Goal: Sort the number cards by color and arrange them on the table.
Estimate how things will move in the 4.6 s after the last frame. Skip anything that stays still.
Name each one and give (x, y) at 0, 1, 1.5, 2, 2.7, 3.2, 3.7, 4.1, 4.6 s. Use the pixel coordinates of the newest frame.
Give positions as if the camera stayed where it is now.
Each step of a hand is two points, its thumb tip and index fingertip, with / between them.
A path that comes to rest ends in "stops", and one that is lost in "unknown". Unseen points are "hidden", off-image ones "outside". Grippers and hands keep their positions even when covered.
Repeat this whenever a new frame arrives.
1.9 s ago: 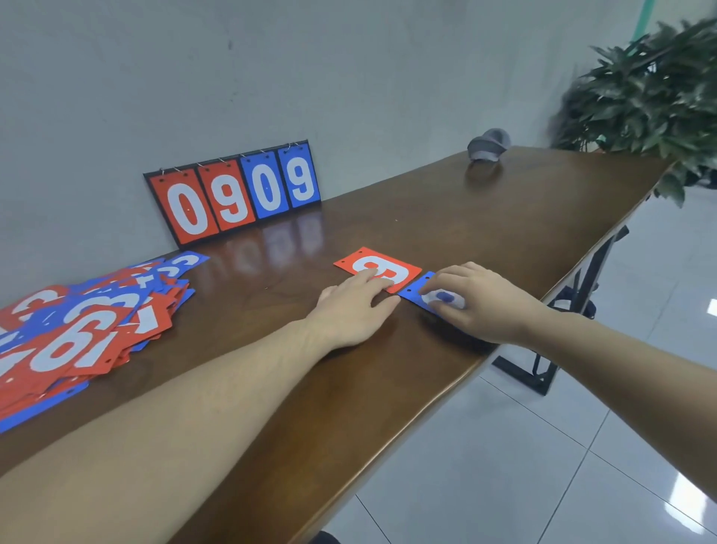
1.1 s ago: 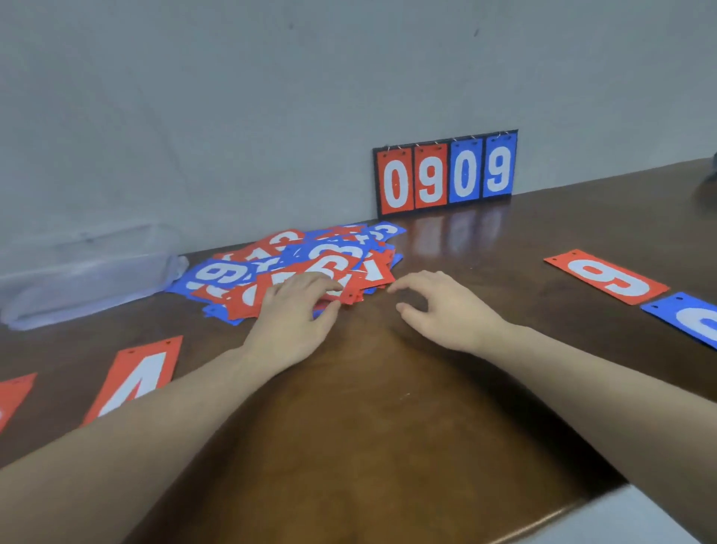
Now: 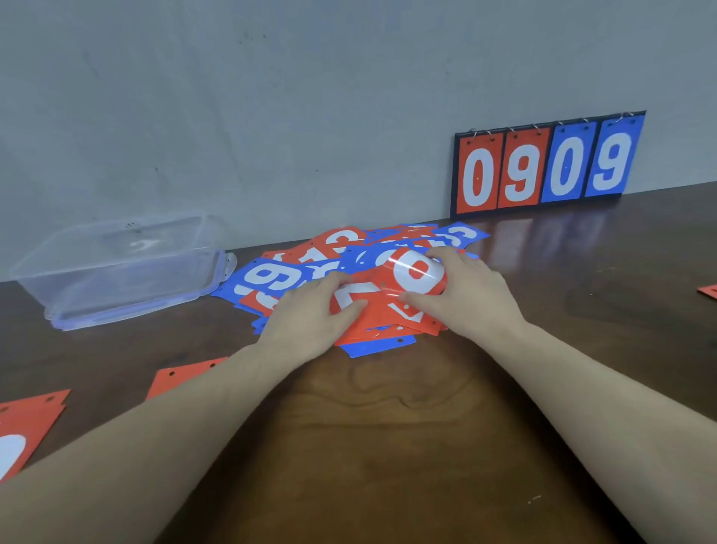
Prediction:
red 9 card: (412, 270) (480, 276) (458, 346) (472, 362) (598, 370) (594, 373) (595, 371) (693, 394) outside
red 7 card: (358, 296) (376, 303) (355, 341) (371, 396) (517, 378) (530, 392) (524, 361) (548, 361) (549, 352)
left hand: (363, 297)/(350, 278) (357, 320)/(360, 259) (358, 374)/(334, 294) (336, 400)/(322, 371) (499, 345)/(484, 310) (525, 424)/(527, 390) (541, 398)/(528, 374) (563, 390)/(562, 360) (646, 406)/(651, 392)
right hand: (400, 292)/(427, 252) (465, 262)/(478, 259) (450, 290)/(447, 322) (470, 326)/(456, 327) (624, 347)/(606, 327) (627, 342)/(609, 322) (636, 346)/(618, 325) outside/(709, 342) outside

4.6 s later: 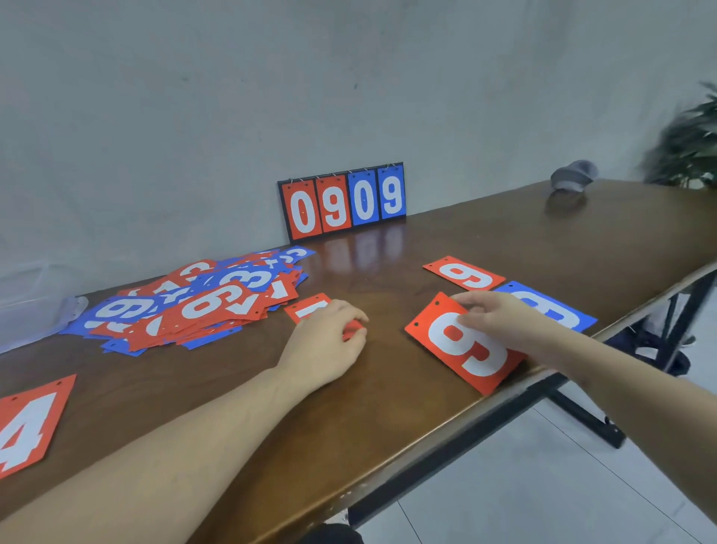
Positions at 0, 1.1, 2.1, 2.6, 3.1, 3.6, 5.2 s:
red 9 card: (465, 342) (472, 304) (457, 278) stops
red 7 card: (319, 314) (327, 308) (337, 320) stops
red 9 card: (211, 303) (211, 303) (211, 303) (211, 303) (208, 302) (203, 301) outside
blue 3 card: (245, 279) (245, 279) (245, 279) (245, 279) (256, 277) (276, 273) outside
left hand: (361, 329)/(368, 323) (400, 305)/(404, 303) (327, 294)/(334, 291) (204, 303)/(189, 292) (202, 314)/(187, 301) (183, 312)/(171, 294) outside
right hand: (463, 316)/(446, 305) (476, 280)/(465, 263) (350, 279)/(344, 272) (251, 289)/(245, 278) (254, 290)/(273, 282) (267, 291)/(290, 256) outside

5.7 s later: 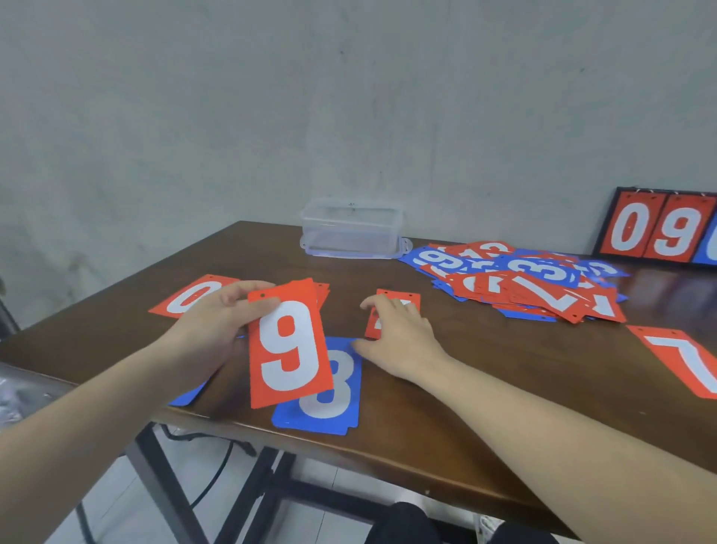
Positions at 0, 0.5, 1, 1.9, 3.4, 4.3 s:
red 9 card: (288, 343) (467, 353) outside outside outside outside
red 7 card: (547, 295) (547, 295) (547, 295) (547, 295) (547, 295) (539, 308)
blue 3 card: (538, 269) (538, 269) (538, 269) (538, 269) (538, 269) (555, 273)
left hand: (277, 299)/(278, 290) (469, 305)/(461, 295) (709, 312)/(690, 301) outside (527, 283)/(516, 268) (542, 303)/(534, 280)
right hand: (351, 338)/(359, 305) (529, 324)/(530, 303) outside outside (574, 287)/(558, 282) (556, 283)/(570, 270)

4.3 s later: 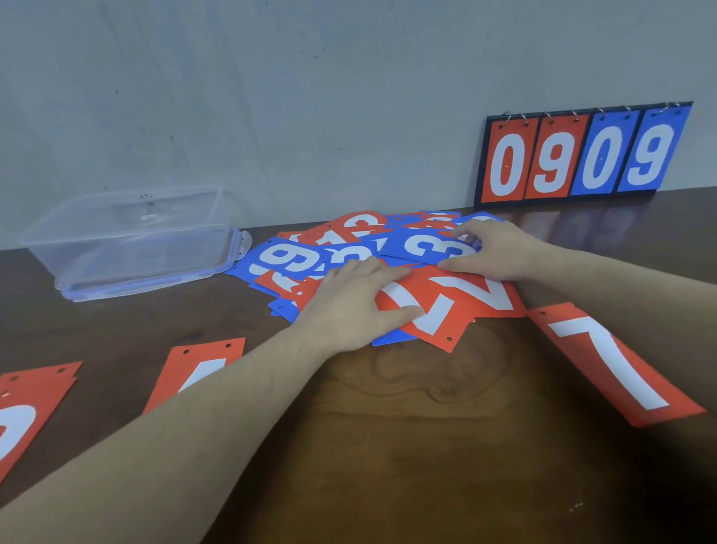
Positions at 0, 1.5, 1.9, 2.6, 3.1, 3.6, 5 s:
red 7 card: (420, 308) (399, 297) (322, 297) outside outside (287, 369) (580, 366)
blue 3 card: (435, 246) (491, 234) (477, 282) outside outside outside hidden
left hand: (421, 305)/(408, 267) (399, 295)/(394, 243) (321, 296)/(314, 269) outside outside (227, 386)/(217, 331) (406, 292)/(413, 286)
right hand: (437, 262)/(451, 236) (512, 233)/(513, 232) (474, 307)/(493, 253) (85, 493)/(110, 432) outside/(28, 489) (437, 391)/(433, 381) (541, 309)/(530, 308)

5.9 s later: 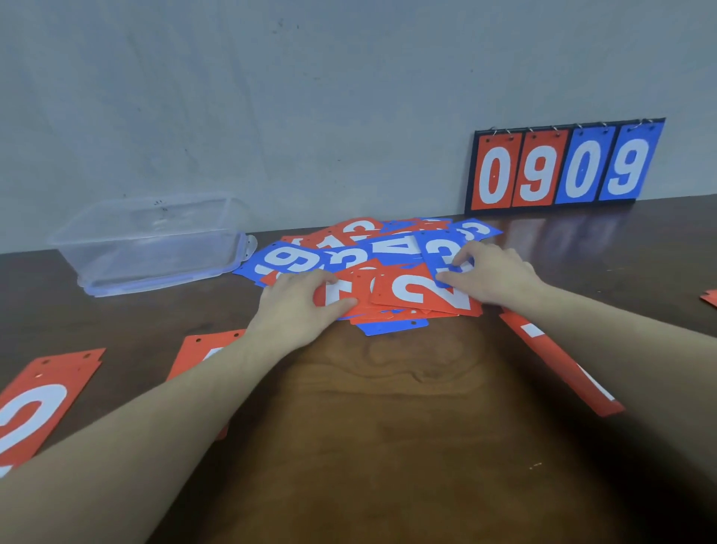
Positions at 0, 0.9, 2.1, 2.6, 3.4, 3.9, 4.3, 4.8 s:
red 7 card: (339, 292) (318, 271) (608, 350) (576, 342) stops
blue 3 card: (444, 256) (462, 231) outside (702, 310) (386, 377) (54, 542) outside outside
left hand: (352, 296)/(335, 278) (282, 256)/(284, 258) (555, 309)/(547, 292) (552, 306)/(538, 286) (307, 338)/(316, 314) outside outside (124, 387)/(134, 374)
right hand: (433, 274)/(452, 263) (474, 240)/(482, 233) outside outside (405, 364)/(394, 340) outside/(120, 420) outside/(31, 498) (219, 428)/(218, 392)

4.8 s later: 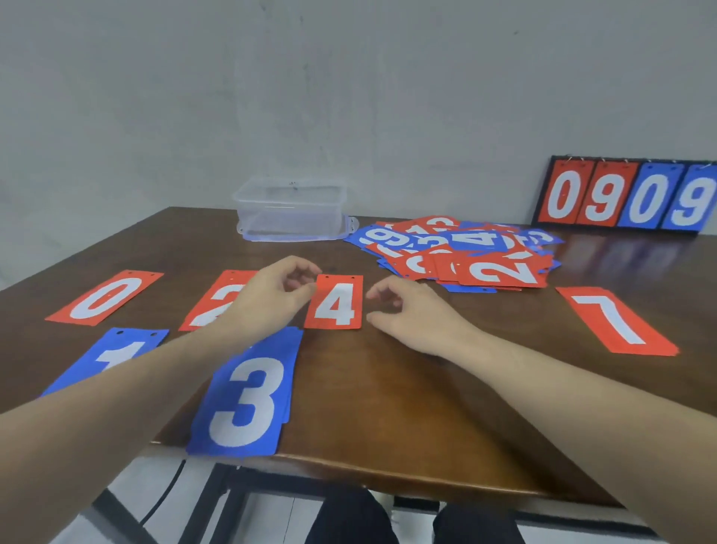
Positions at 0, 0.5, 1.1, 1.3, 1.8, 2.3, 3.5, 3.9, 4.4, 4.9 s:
red 2 card: (501, 271) (501, 271) (496, 274) (494, 272) (492, 262) (497, 255) (358, 295) (283, 295) (248, 295) hidden
blue 9 card: (384, 238) (384, 238) (391, 239) (390, 240) (394, 241) (410, 244) (269, 291) (199, 309) (200, 301) (255, 291)
left hand: (313, 281)/(319, 274) (413, 278)/(421, 270) (411, 235)/(400, 228) (406, 240)/(392, 232) (407, 244)/(395, 228) (410, 247)/(412, 224) (258, 302)/(263, 265) (178, 322)/(171, 277) (173, 318)/(149, 273) (241, 300)/(197, 242)
right hand: (366, 314)/(364, 296) (482, 293)/(477, 285) (469, 277)/(494, 254) (470, 277)/(492, 250) (478, 270)/(493, 231) (501, 237)/(515, 256) (377, 280)/(371, 271) (299, 282)/(303, 251) (249, 283)/(249, 260) (340, 267)/(341, 245)

